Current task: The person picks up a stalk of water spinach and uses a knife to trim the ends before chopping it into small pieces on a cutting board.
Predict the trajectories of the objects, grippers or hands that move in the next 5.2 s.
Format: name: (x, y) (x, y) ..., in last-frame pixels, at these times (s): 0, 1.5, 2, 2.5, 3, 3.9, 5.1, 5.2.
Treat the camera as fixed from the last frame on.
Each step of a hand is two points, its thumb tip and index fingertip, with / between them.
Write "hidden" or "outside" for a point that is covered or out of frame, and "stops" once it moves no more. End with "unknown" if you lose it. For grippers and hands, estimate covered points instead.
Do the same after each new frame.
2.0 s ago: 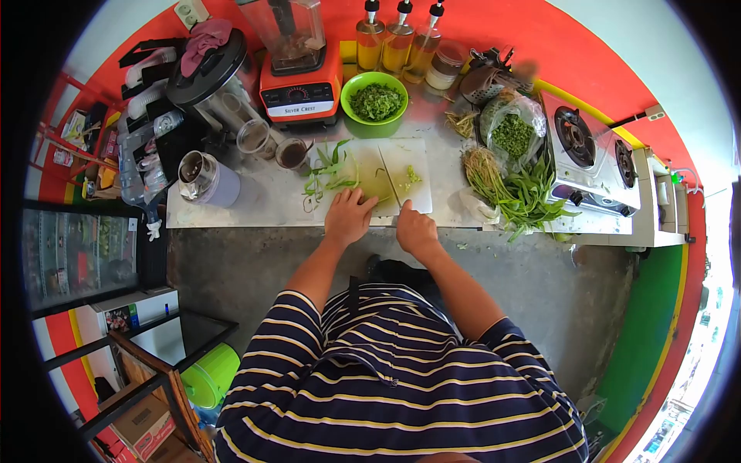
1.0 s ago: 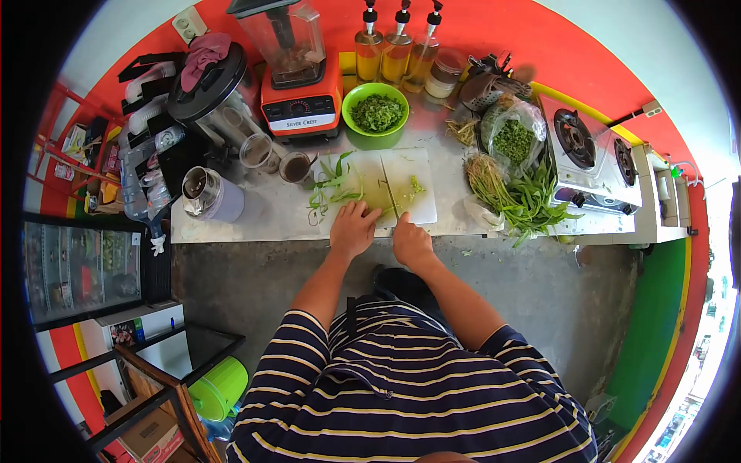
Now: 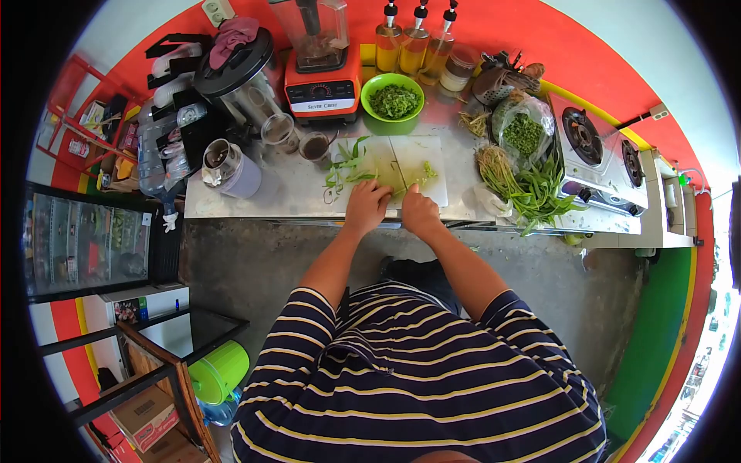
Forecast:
kitchen knife: (401, 172) (396, 174) (396, 178) (394, 178) (395, 180) (421, 173) (416, 180) (417, 180)
left hand: (387, 195)/(391, 189) (387, 194)/(389, 190) (386, 194)/(384, 191) (388, 195)/(385, 191) (387, 197)/(385, 193) (400, 191)/(403, 186) stops
right hand: (410, 205)/(416, 191) (408, 210)/(414, 196) (409, 217)/(415, 205) (409, 215)/(415, 202) (410, 213)/(416, 204) (426, 207)/(434, 201) (411, 217)/(420, 212) (413, 218)/(421, 212)

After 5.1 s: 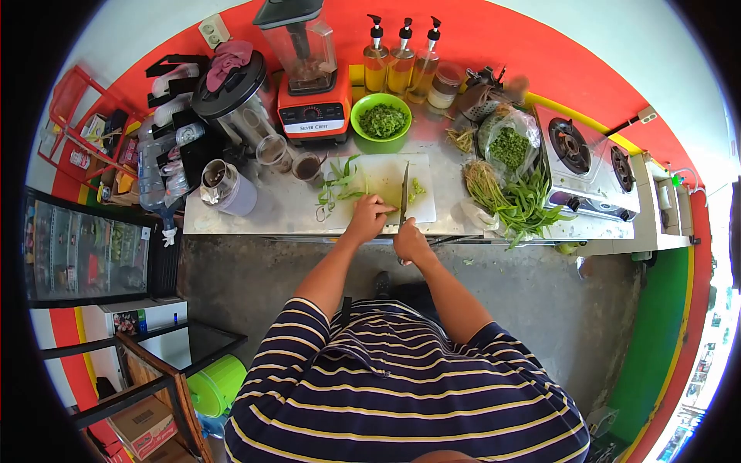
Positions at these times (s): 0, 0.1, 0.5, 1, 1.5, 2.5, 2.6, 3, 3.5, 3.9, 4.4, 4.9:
kitchen knife: (404, 197) (405, 197) (403, 197) (400, 195) (399, 201) (397, 207) (397, 207) (397, 210) (395, 210) (394, 210) (392, 208) (372, 204)
left hand: (383, 212)/(395, 207) (383, 213)/(394, 206) (383, 214)/(395, 206) (388, 213)/(394, 206) (388, 211)/(390, 206) (386, 211)/(388, 209) (387, 212)/(389, 209) (388, 214)/(389, 210) (386, 215)/(388, 210) (387, 214)/(387, 211) (386, 215)/(386, 212) (371, 211)/(370, 206)
right hand: (400, 233)/(409, 227) (402, 234)/(410, 228) (404, 235)/(412, 227) (410, 230)/(416, 220) (409, 235)/(416, 223) (412, 240)/(416, 229) (412, 239)/(416, 227) (411, 243)/(416, 229) (411, 243)/(414, 228) (410, 244)/(415, 229) (409, 239)/(412, 227) (398, 229)/(400, 214)

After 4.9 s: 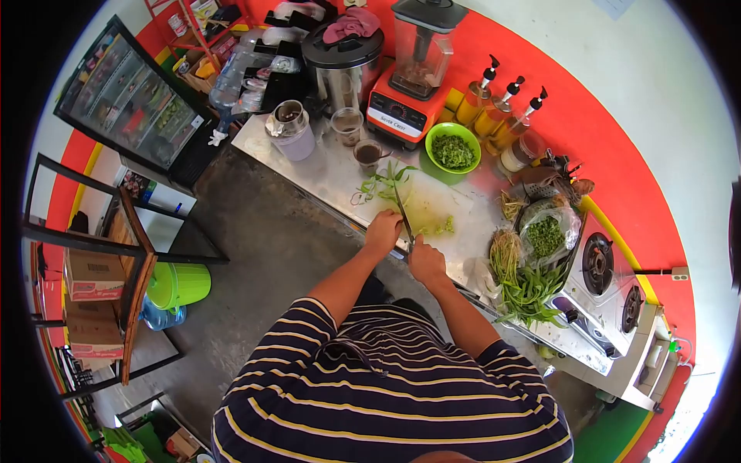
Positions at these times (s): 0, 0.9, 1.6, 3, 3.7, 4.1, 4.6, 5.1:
kitchen knife: (404, 216) (401, 224) (396, 223) (419, 220) (449, 220) (441, 229) (442, 227) (441, 221)
left hand: (400, 221)/(401, 217) (394, 225)/(394, 223) (392, 228)/(390, 224) (373, 211)/(372, 206) (407, 221)/(413, 214) (419, 219)/(423, 218) (419, 220)/(427, 221) (409, 220)/(426, 221)
right hand: (413, 249)/(422, 238) (417, 246)/(418, 236) (418, 247)/(418, 238) (432, 250)/(435, 241) (442, 250)/(454, 247) (430, 255)/(442, 255) (430, 255)/(439, 254) (428, 251)/(436, 249)

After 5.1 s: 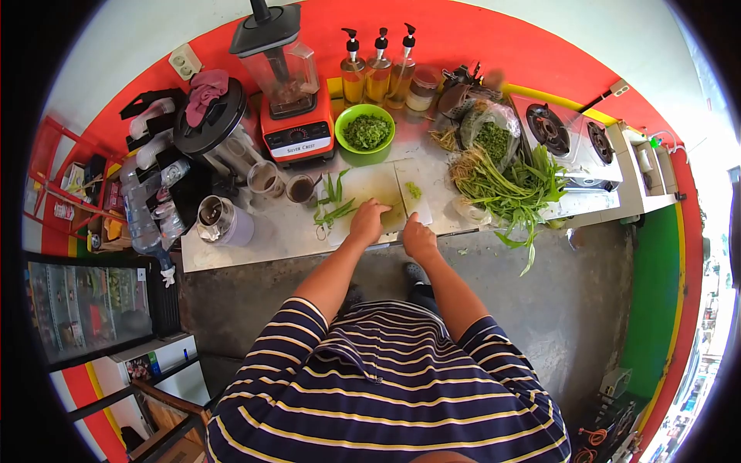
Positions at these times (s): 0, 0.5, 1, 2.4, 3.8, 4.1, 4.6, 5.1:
kitchen knife: (402, 196) (401, 194) (400, 194) (394, 199) (391, 200) (390, 204) (387, 198) (386, 198)
left hand: (375, 216)/(389, 206) (375, 216)/(388, 204) (375, 216)/(387, 206) (369, 219)/(385, 208) (373, 219)/(377, 211) stops
right hand: (410, 227)/(416, 221) (408, 227)/(414, 217) (407, 223)/(413, 217) (399, 237)/(406, 226) (401, 237)/(407, 227) (402, 239)/(406, 230) (397, 234)/(404, 220) (395, 231)/(403, 212)

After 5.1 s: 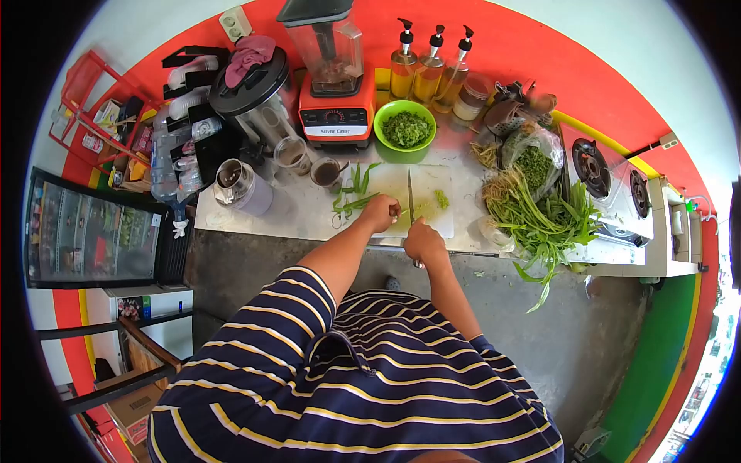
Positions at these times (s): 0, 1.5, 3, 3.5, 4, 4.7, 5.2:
kitchen knife: (411, 201) (406, 198) (403, 200) (401, 200) (399, 199) stops
right hand: (413, 237)/(425, 220) (407, 234)/(417, 223) (406, 237)/(414, 229) stops

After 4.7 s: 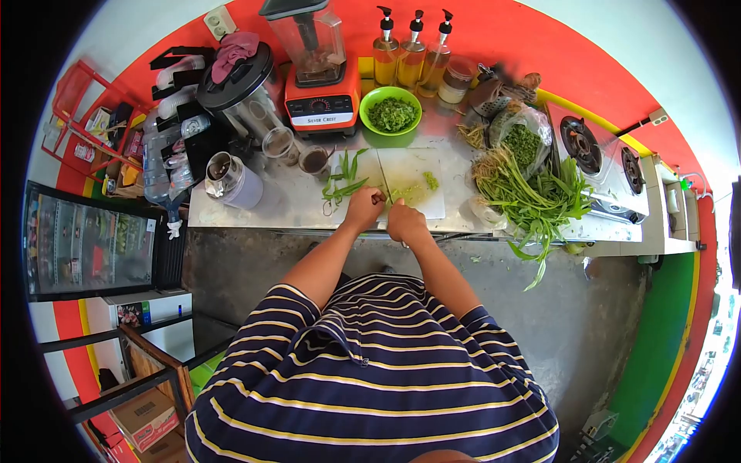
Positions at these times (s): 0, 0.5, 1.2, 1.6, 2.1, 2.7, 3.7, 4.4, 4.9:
kitchen knife: (386, 183) (384, 182) (381, 182) (382, 183) (394, 190) (424, 192) (404, 197) (401, 192) (397, 189)
leafy water spinach stalk: (348, 189) (348, 189) (348, 189) (348, 189) (347, 191) (343, 182) (392, 206) stops
left hand: (382, 201)/(383, 197) (380, 199)/(383, 196) (379, 198)/(382, 196) (379, 200)/(382, 200) (337, 200)/(333, 187) (347, 183)/(344, 183) (379, 211)/(387, 204) stops

